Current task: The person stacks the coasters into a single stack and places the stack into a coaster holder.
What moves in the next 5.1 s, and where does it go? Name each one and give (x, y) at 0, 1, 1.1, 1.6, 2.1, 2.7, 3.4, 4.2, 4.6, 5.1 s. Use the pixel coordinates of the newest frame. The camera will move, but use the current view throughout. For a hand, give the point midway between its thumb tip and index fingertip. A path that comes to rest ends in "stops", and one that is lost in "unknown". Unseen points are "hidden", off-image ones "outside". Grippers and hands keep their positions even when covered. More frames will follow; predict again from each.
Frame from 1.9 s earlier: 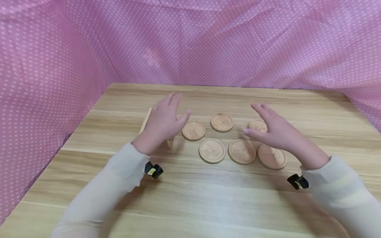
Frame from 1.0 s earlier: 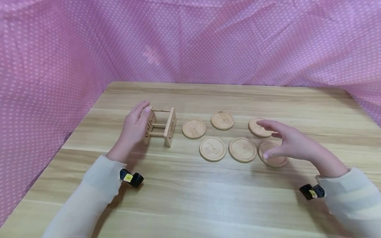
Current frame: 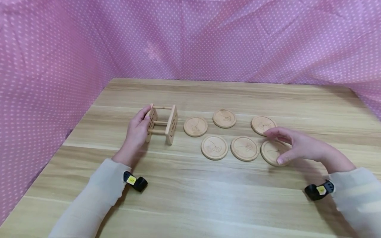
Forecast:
round wooden coaster: (275, 153) (275, 152) (275, 153) (275, 153) (275, 153) (274, 151) (262, 148) (248, 147) stops
right hand: (268, 147) (267, 154) (267, 154) (266, 155) (266, 155) (264, 153) (253, 150) (240, 147) (238, 148) (237, 149)

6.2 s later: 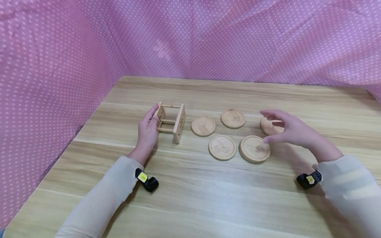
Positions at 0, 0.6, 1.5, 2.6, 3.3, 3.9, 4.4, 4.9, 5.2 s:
round wooden coaster: (273, 127) (273, 127) (273, 126) (273, 127) (275, 124) (275, 121) (267, 124) (261, 138) (259, 143)
right hand: (259, 126) (270, 117) (267, 123) (267, 124) (268, 122) (267, 118) (259, 124) (254, 138) (252, 143)

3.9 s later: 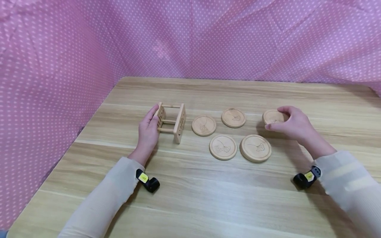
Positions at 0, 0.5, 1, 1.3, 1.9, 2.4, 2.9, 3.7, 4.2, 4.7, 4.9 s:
round wooden coaster: (276, 120) (267, 123) (262, 137) (260, 142) (258, 145) stops
right hand: (268, 117) (260, 123) (255, 137) (253, 142) (252, 146) (251, 147) (252, 144) (250, 129) (244, 120) (238, 117) (238, 115)

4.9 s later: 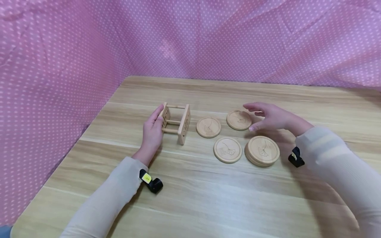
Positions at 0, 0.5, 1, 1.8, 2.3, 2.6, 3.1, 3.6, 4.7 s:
round wooden coaster: (239, 120) (239, 120) (239, 120) (242, 120) (246, 118) (250, 118) (251, 120) (255, 127) (265, 146)
right hand: (244, 118) (236, 119) (233, 119) (234, 121) (239, 119) (242, 118) (244, 121) (247, 128) (256, 149)

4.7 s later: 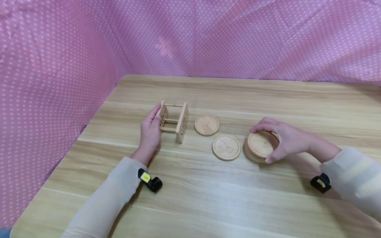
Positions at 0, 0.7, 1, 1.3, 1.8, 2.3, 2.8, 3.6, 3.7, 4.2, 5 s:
right hand: (255, 146) (254, 146) (253, 143) (248, 130) (235, 126) (217, 133) (213, 139) (215, 144) (214, 147) (216, 144) (212, 145)

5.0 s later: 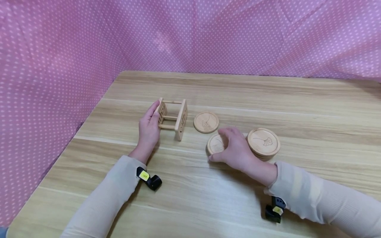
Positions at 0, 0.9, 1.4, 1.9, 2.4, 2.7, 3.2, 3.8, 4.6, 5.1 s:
round wooden coaster: (221, 145) (231, 136) (244, 135) (254, 136) (262, 137) (263, 137) stops
right hand: (212, 144) (222, 135) (233, 133) (243, 135) (251, 135) (252, 135) (253, 136) (253, 132) (233, 117) (216, 121)

